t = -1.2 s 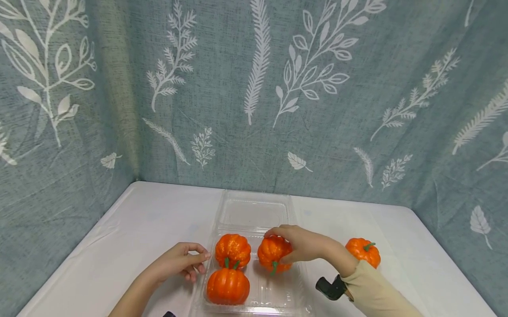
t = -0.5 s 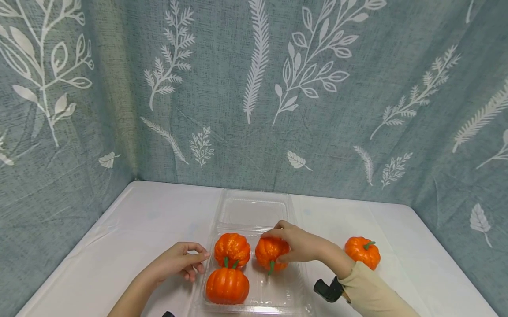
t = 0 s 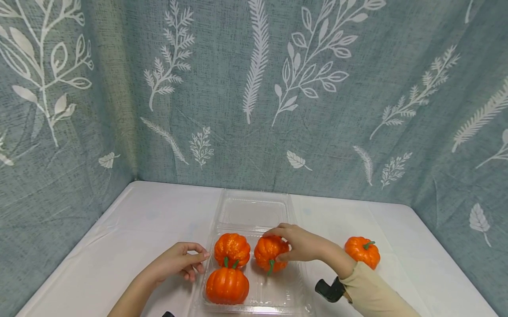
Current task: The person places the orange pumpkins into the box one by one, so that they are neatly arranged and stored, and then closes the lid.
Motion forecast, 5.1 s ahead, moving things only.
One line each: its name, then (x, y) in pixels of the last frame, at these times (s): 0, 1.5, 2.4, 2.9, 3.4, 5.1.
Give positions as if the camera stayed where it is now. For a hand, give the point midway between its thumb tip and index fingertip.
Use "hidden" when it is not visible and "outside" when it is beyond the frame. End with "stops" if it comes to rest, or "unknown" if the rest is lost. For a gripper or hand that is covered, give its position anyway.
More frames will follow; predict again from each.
right hand: (259, 246) (266, 239) (280, 253) (286, 258) (304, 261) (343, 250)

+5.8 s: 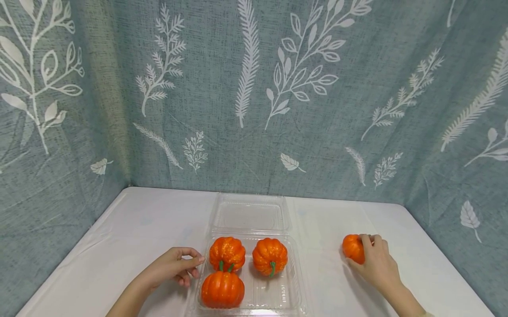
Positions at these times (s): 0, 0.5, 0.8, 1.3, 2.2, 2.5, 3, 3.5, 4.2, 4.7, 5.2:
orange pumpkin: (358, 249) (360, 247) (360, 244) (352, 255) (361, 279) (360, 279) (345, 277) (320, 274) (286, 278) (275, 281) (271, 286)
right hand: (339, 247) (344, 244) (344, 242) (335, 249) (341, 271) (340, 272) (325, 271) (304, 269) (270, 270) (260, 272) (256, 277)

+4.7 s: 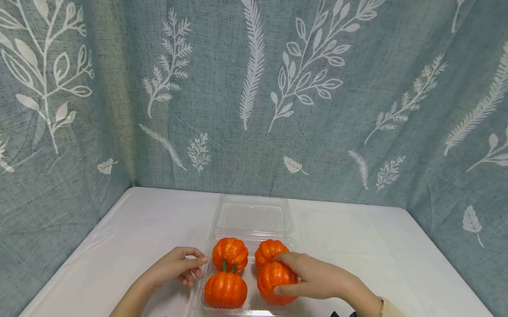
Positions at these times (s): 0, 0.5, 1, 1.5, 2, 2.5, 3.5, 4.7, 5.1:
orange pumpkin: (278, 283) (274, 287) (272, 289) stops
clear plastic box with hinged lid: (252, 217) (252, 217) (252, 217) (252, 217) (252, 217) (252, 217) (252, 217) (257, 200) (258, 204)
right hand: (263, 273) (259, 278) (259, 280) (259, 278) (263, 277) (271, 264) (287, 216) (286, 212) (290, 218)

